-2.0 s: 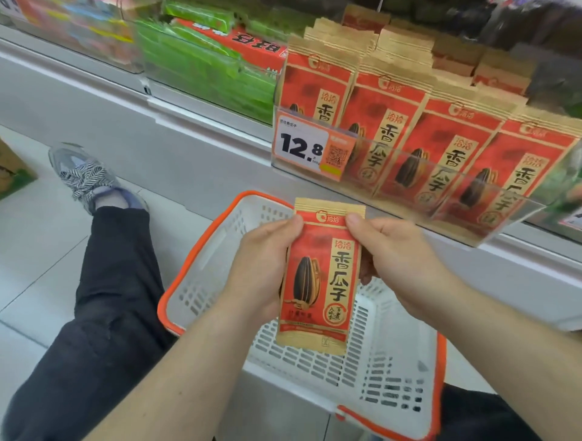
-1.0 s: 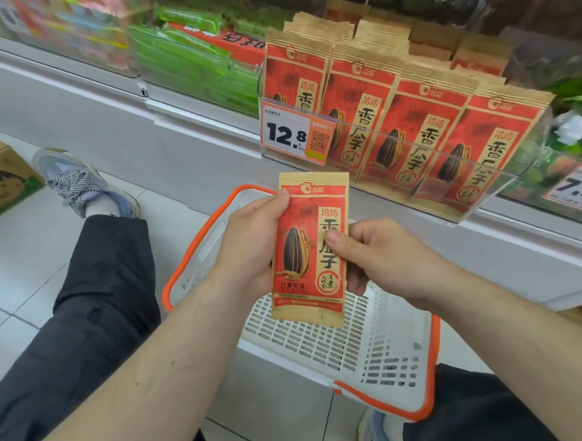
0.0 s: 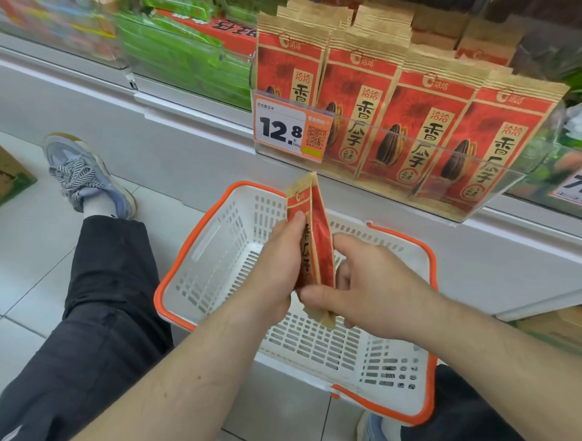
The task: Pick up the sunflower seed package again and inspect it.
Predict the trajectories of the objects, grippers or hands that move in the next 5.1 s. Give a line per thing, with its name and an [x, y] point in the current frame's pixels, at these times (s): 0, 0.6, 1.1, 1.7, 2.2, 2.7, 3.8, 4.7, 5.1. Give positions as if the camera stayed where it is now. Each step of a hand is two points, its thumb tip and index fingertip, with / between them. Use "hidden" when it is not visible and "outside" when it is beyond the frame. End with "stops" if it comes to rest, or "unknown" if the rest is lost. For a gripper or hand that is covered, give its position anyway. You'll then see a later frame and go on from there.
red and tan sunflower seed packet: [312, 247] [331, 269] [323, 277] [311, 261] [319, 263] [326, 251] [320, 252] [310, 248] [312, 260]
left hand: [303, 209]/[320, 226] [331, 224]/[316, 225] [322, 226]/[317, 255] [297, 214]/[312, 233] [299, 210]/[318, 212] [299, 212]/[308, 226] [293, 207]/[299, 222] [286, 209]/[280, 211] [322, 228]/[301, 238]
right hand: [299, 287]/[308, 266] [348, 223]/[349, 246] [329, 240]/[331, 248] [318, 308]/[288, 229] [307, 300]/[310, 231] [311, 271]/[317, 249] [332, 244]/[331, 274] [319, 300]/[316, 263] [297, 302]/[321, 283]

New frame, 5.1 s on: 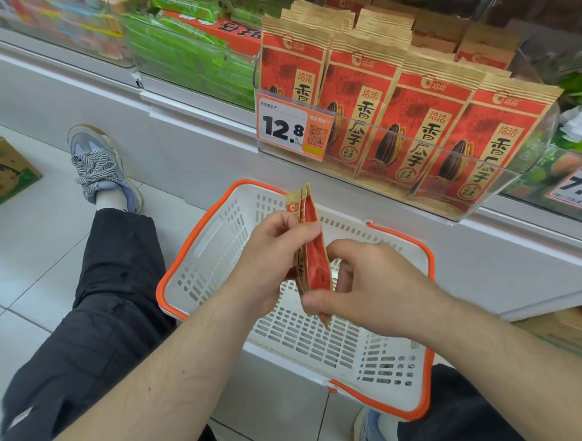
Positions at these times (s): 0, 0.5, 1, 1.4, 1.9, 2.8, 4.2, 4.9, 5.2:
red and tan sunflower seed packet: [312, 255] [331, 274] [325, 268] [311, 250] [310, 252] [327, 247] [305, 239] [298, 245] [300, 246]
left hand: [321, 223]/[301, 234] [334, 244]/[336, 248] [324, 237]/[330, 240] [308, 220]/[313, 213] [304, 221]/[314, 219] [338, 284]/[314, 275] [286, 214]/[306, 201] [265, 212]/[300, 203] [271, 213]/[303, 209]
right hand: [297, 295]/[320, 277] [342, 231]/[343, 253] [332, 250]/[332, 257] [324, 302]/[304, 243] [327, 310]/[299, 240] [341, 253]/[311, 221] [341, 227]/[321, 211] [339, 278]/[315, 231] [330, 299]/[323, 210]

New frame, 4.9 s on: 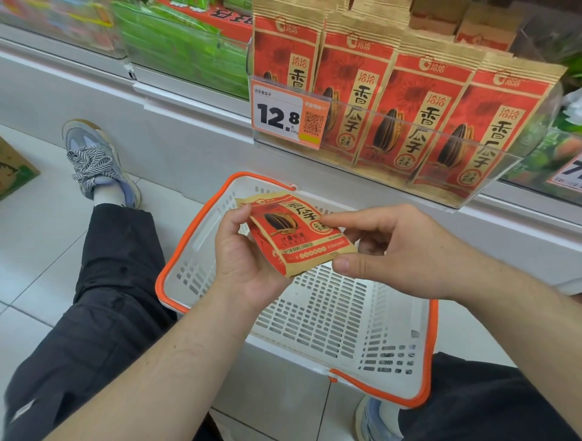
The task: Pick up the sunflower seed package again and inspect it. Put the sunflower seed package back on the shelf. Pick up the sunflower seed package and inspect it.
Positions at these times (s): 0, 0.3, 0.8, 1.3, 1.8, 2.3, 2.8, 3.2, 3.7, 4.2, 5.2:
red and tan sunflower seed packet: [294, 233] [297, 235] [324, 224] [380, 25] outside outside outside [324, 4] outside stops
red and tan sunflower seed packet: hidden hidden hidden hidden hidden hidden hidden hidden [332, 35] outside [241, 45]
left hand: [260, 202]/[297, 193] [267, 203]/[300, 198] [304, 186]/[309, 202] [328, 19]/[319, 8] outside outside/[313, 16] outside/[307, 27] outside/[307, 25] outside/[306, 31] outside [228, 30]/[232, 32]
right hand: [336, 266]/[312, 219] [328, 288]/[320, 199] [336, 215]/[336, 213] [395, 49]/[389, 48] outside outside outside outside [332, 22]/[332, 30] outside outside/[273, 15]

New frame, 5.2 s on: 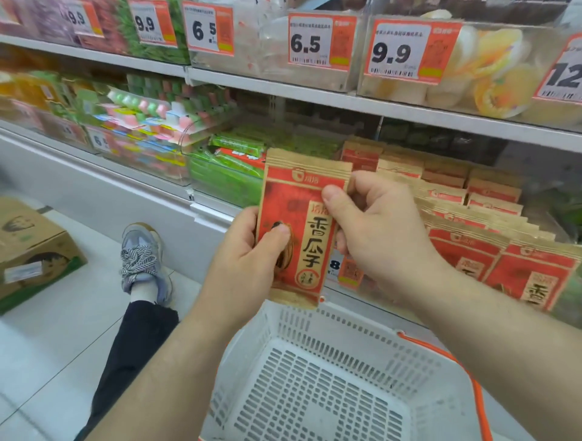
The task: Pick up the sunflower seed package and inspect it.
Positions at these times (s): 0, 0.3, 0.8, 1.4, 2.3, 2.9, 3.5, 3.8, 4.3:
red and tan sunflower seed packet: [301, 229] [318, 308] [338, 360] [336, 358] [327, 357] [323, 354] [330, 379] [343, 391] [347, 391]
left hand: [293, 222]/[294, 217] [296, 259]/[316, 262] [314, 300]/[343, 307] [315, 299]/[341, 310] [298, 302]/[327, 315] [293, 304]/[318, 313] [342, 323]/[347, 330] [351, 335]/[364, 344] [336, 326]/[365, 359]
right hand: [322, 186]/[329, 212] [333, 253]/[342, 278] [358, 292]/[351, 330] [351, 333]/[359, 369] [339, 371]/[343, 384] [346, 425]/[327, 368] [334, 365]/[351, 399] [354, 337]/[361, 371] [356, 339]/[359, 372]

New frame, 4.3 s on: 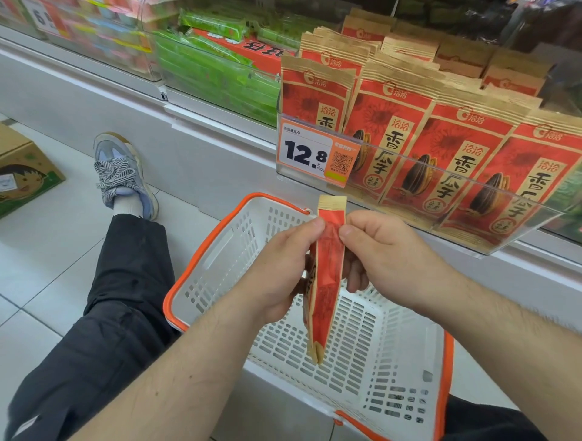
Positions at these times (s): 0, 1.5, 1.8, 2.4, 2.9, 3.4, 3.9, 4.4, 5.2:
red and tan sunflower seed packet: [325, 275] [317, 249] [326, 250] [334, 266] [324, 264] [318, 255] [313, 248] [317, 262] [333, 278]
left hand: [319, 218]/[346, 249] [301, 197]/[327, 211] [303, 209]/[328, 211] [308, 222]/[335, 224] [298, 217]/[326, 221] [283, 212]/[312, 215] [279, 208]/[306, 211] [323, 229]/[303, 242] [338, 240]/[333, 249]
right hand: [338, 228]/[338, 256] [302, 287]/[326, 207] [293, 291]/[330, 226] [355, 204]/[341, 231] [340, 227]/[339, 259] [326, 264]/[333, 278] [329, 303]/[319, 261] [306, 284]/[321, 269] [335, 249]/[344, 255]

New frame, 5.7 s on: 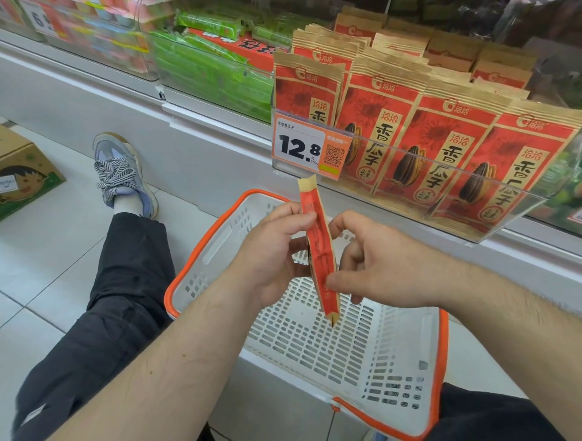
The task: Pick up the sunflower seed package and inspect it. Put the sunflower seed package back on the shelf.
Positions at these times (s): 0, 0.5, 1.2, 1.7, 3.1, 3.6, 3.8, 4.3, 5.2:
red and tan sunflower seed packet: [319, 251] [313, 248] [326, 261] [336, 259] [286, 238] [319, 217] [324, 195] [381, 18] [344, 42]
left hand: [316, 216]/[321, 221] [304, 214]/[304, 223] [344, 258]/[325, 254] [341, 273]/[329, 265] [255, 203]/[287, 201] [293, 163]/[306, 184] [297, 132]/[315, 152] outside [345, 28]/[337, 55]
right hand: [322, 278]/[323, 246] [333, 300]/[295, 226] [334, 220]/[331, 248] [340, 210]/[338, 252] [308, 267]/[326, 234] [322, 225]/[324, 206] [334, 183]/[334, 180] [422, 2]/[412, 14] [358, 37]/[357, 31]

